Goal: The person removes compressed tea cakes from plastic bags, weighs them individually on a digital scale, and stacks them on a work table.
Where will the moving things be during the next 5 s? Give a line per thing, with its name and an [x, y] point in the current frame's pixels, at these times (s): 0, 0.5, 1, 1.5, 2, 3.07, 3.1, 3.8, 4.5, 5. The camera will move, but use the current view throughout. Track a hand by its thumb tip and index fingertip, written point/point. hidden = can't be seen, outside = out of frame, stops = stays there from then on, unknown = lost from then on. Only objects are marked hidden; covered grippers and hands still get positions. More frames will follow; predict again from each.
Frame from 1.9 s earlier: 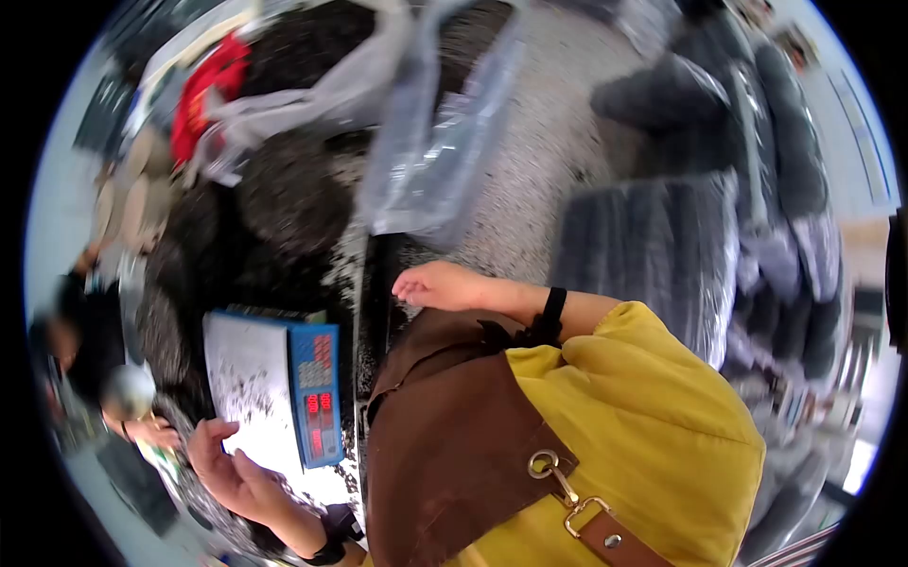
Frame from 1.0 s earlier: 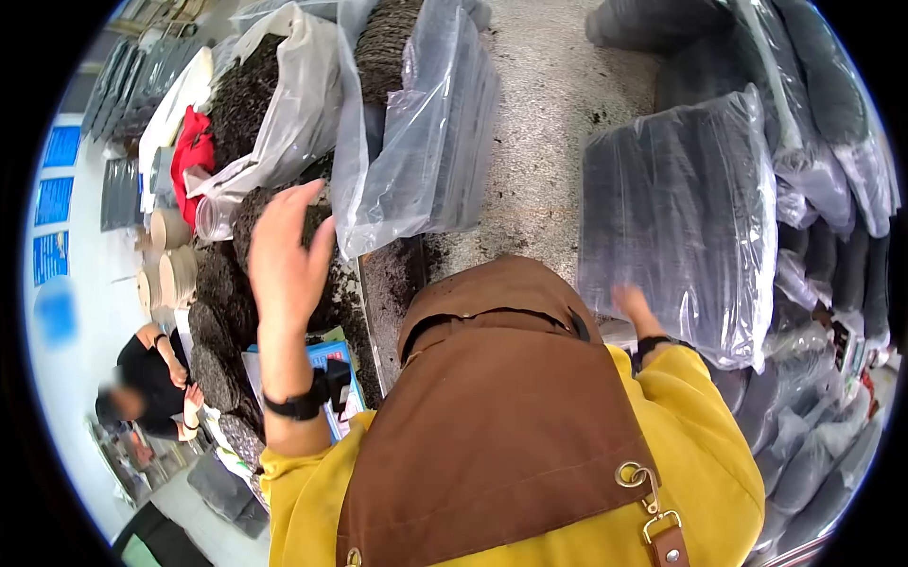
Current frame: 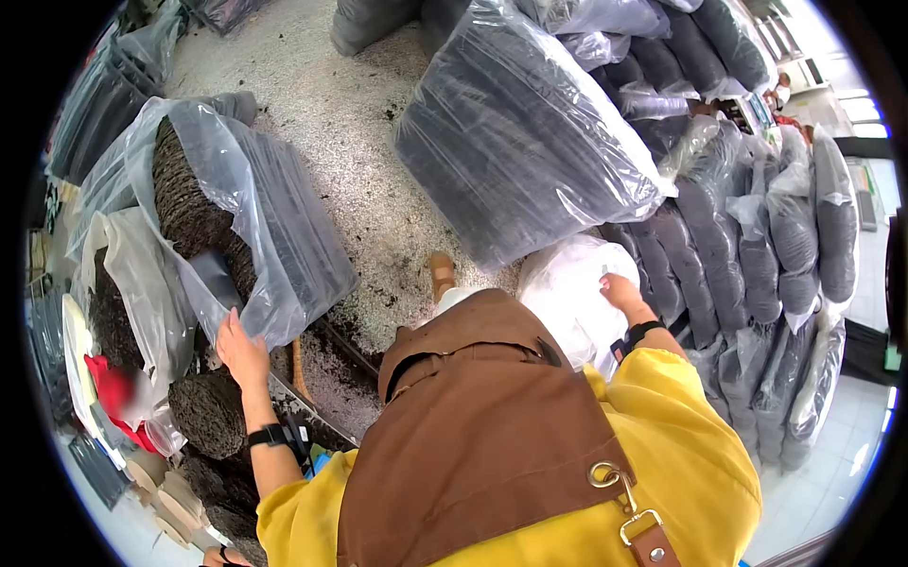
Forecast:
large clear plastic bag of tea cakes: [525, 135] [525, 135] [525, 135] [525, 135] [525, 135] [473, 150] [471, 153] [483, 140] [481, 137] [493, 128]
small metal blade: hidden hidden hidden hidden [313, 201] hidden hidden [509, 81] [413, 51] [605, 77]
left hand: [253, 335]/[232, 309] [377, 381]/[367, 369] [197, 423]/[174, 426] [225, 411]/[197, 418] [193, 409]/[175, 421] [471, 83]/[473, 71] [468, 85]/[469, 76] [475, 82]/[473, 75] [410, 70]/[408, 69] [526, 73]/[513, 66]
right hand: [602, 287]/[602, 279] [573, 150]/[569, 147] [247, 264]/[244, 263] [202, 377]/[201, 374] [326, 203]/[331, 200] [575, 110]/[583, 117] [573, 95]/[582, 103] [533, 80]/[531, 84] [431, 45]/[432, 51] [612, 78]/[611, 83]

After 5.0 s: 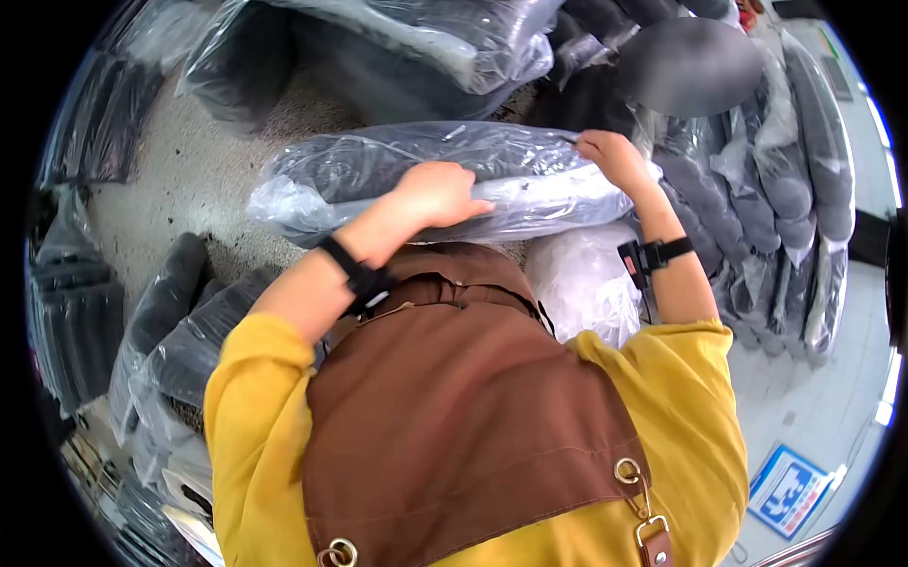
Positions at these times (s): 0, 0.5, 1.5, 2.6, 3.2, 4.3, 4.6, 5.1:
large clear plastic bag of tea cakes: [447, 177] [537, 163] [580, 183] [517, 198] [511, 186] [547, 174] [510, 190] [404, 239]
small metal blade: [570, 140] [577, 138] [660, 160] hidden [632, 226] [697, 274] [621, 349] [456, 461]
left hand: [480, 207]/[458, 188] [537, 187]/[520, 186] [607, 225]/[587, 225] [582, 256]/[577, 252] [577, 247]/[574, 240] [418, 75]/[409, 70] [458, 153]/[449, 126] [306, 194]/[229, 167]
right hand: [582, 144]/[580, 144] [592, 145]/[589, 138] [670, 163]/[671, 161] [614, 212]/[612, 212] [629, 225]/[627, 221] [690, 274]/[695, 269] [678, 246]/[680, 228] [532, 96]/[517, 69]

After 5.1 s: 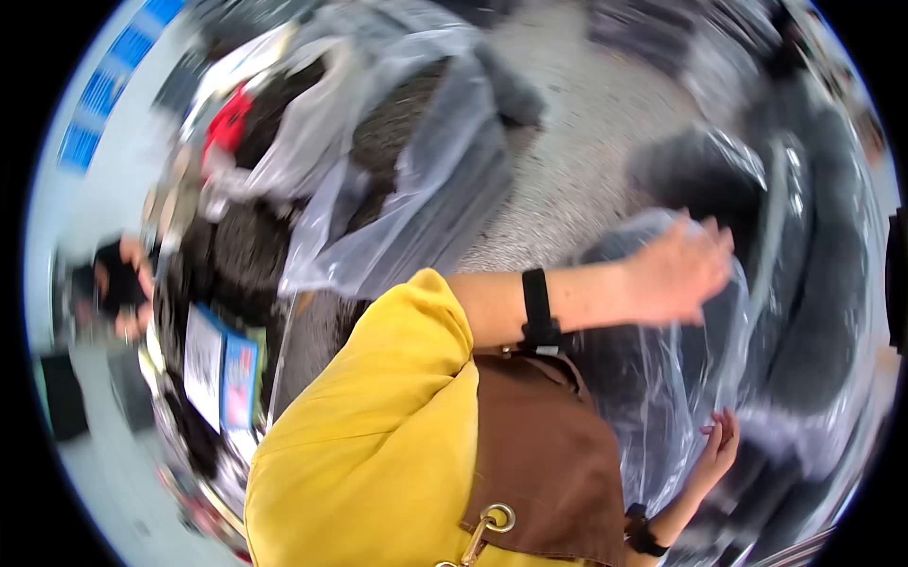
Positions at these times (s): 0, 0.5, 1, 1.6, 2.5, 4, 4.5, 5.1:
large clear plastic bag of tea cakes: [660, 354] [660, 354] [649, 306] [677, 375] [647, 362] [599, 392] [635, 398] [594, 424]
small metal blade: [424, 409] [320, 255] hidden hidden hidden hidden hidden hidden
tall stack of dark tea cakes: [670, 388] [670, 388] [670, 388] [670, 388] [683, 322] [590, 304] [610, 323] [591, 328]
left hand: [686, 280]/[711, 225] [362, 277]/[375, 278] [279, 224]/[286, 226] [678, 313]/[695, 303] [665, 232]/[662, 211] [586, 201]/[588, 202] [587, 195]/[602, 197] [629, 240]/[611, 237]
right hand: [722, 413]/[737, 397] [504, 296]/[491, 272] [717, 368]/[740, 357] [635, 386]/[615, 388] [663, 384]/[672, 398] [657, 361]/[667, 363] [666, 498]/[672, 533] [583, 543]/[588, 537]

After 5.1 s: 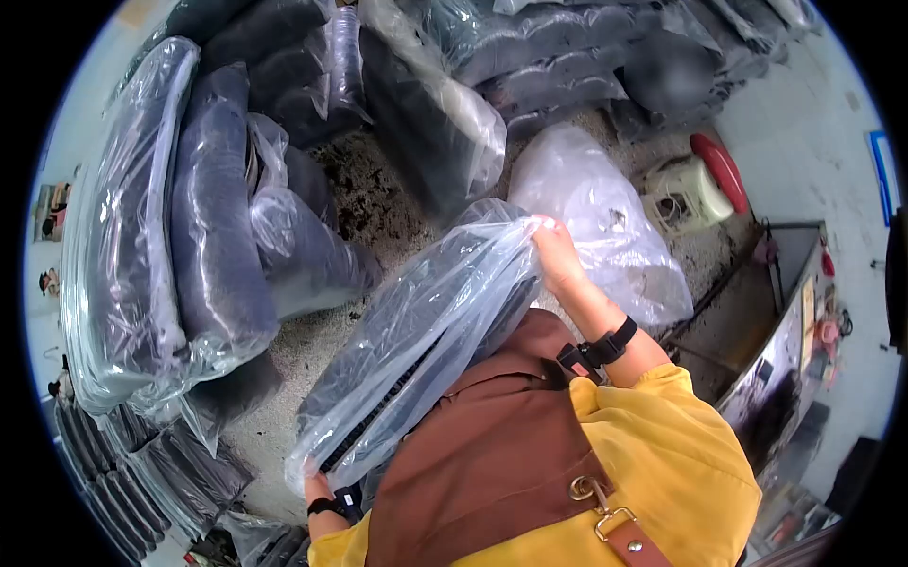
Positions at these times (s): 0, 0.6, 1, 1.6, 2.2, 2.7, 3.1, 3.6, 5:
large clear plastic bag of tea cakes: [418, 340] [445, 185] [462, 209] [438, 175] [438, 175] [438, 175] [438, 175] [438, 175] hidden
tall stack of dark tea cakes: [369, 418] [374, 245] [424, 263] [427, 265] [379, 245] [390, 194] [327, 152] [556, 23] [769, 423]
left hand: [304, 447]/[317, 444] [322, 258]/[319, 267] [334, 274]/[333, 283] [344, 285]/[349, 290] [297, 284]/[297, 283] [284, 230]/[287, 236] [165, 54]/[159, 76] unknown
right hand: [528, 223]/[516, 224] [549, 52]/[545, 37] [486, 223]/[499, 222] [486, 223]/[502, 183] [446, 181]/[457, 134] [489, 141]/[499, 109] [490, 129]/[480, 125] [691, 186]/[680, 155] [733, 464]/[731, 453]

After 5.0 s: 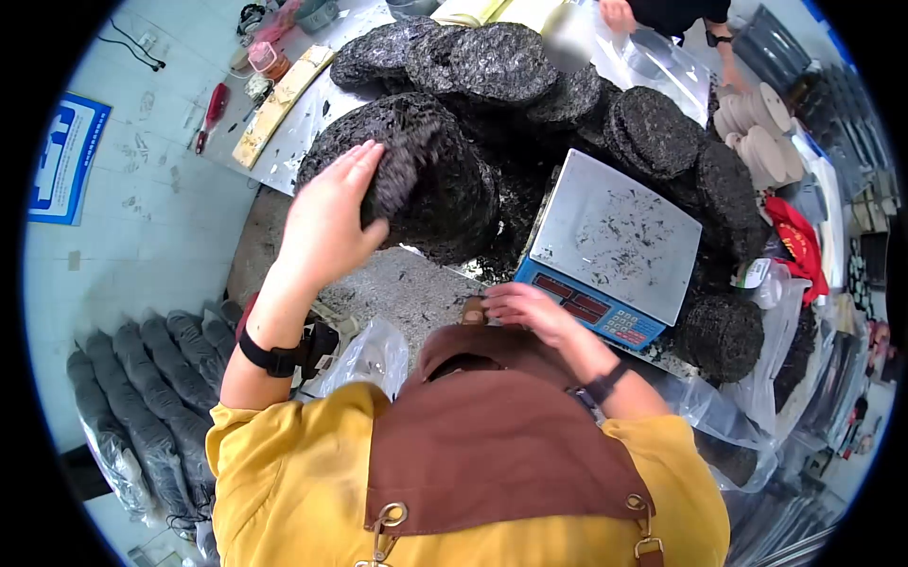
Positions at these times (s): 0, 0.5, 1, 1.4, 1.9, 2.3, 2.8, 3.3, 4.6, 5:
round dark tea cake: [386, 167] [552, 152] [670, 253] [662, 246] [695, 268] [655, 227] [541, 164] [642, 242] stops
round dark tea cake: [724, 336] [724, 336] [724, 336] [732, 333] [800, 335] [683, 225] [641, 235] hidden hidden hidden
left hand: [370, 202]/[371, 135] [477, 151]/[482, 132] [592, 272]/[609, 230] [624, 286]/[646, 254] [699, 237]/[703, 197] [683, 265]/[677, 216] [516, 174]/[508, 154] [611, 266]/[655, 230] [641, 295]/[672, 245] [618, 285]/[649, 261]
right hand: [502, 294]/[489, 290] [611, 207]/[623, 185] [715, 335]/[753, 325] [721, 357]/[745, 335] [781, 352]/[798, 330] [652, 297]/[703, 238] [684, 271]/[690, 257] [708, 325]/[724, 307] [675, 297]/[704, 281] [685, 281]/[700, 274]

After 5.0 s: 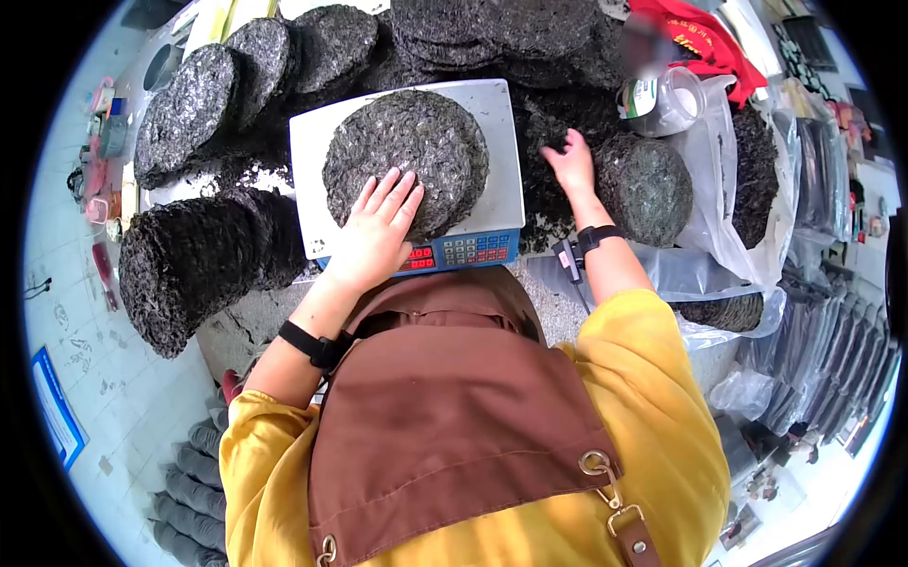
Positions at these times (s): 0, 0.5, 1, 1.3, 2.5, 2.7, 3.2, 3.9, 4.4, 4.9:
round dark tea cake: [406, 163] [395, 144] [374, 151] outside hidden hidden hidden hidden hidden hidden
round dark tea cake: hidden hidden [146, 290] [146, 290] [256, 139] [355, 142] [400, 163] [408, 159] stops
round dark tea cake: hidden hidden hidden hidden [637, 199] [637, 199] [637, 199] [652, 181] [479, 90] [384, 158]
left hand: [399, 234]/[418, 184] [360, 220]/[383, 174] [390, 237]/[384, 180] [181, 323]/[124, 297] [161, 265]/[176, 215] [289, 218]/[289, 179] [309, 198]/[334, 186] [231, 267]/[243, 240] [235, 272]/[243, 250] [350, 265]/[348, 252]
right hand: [547, 146]/[565, 127] [488, 158]/[489, 135] [422, 139]/[436, 117] [419, 2]/[417, 2] [268, 299]/[216, 192] [372, 217]/[376, 148] [447, 234]/[448, 172] [681, 196]/[690, 187] [498, 165]/[500, 126] [415, 218]/[401, 175]

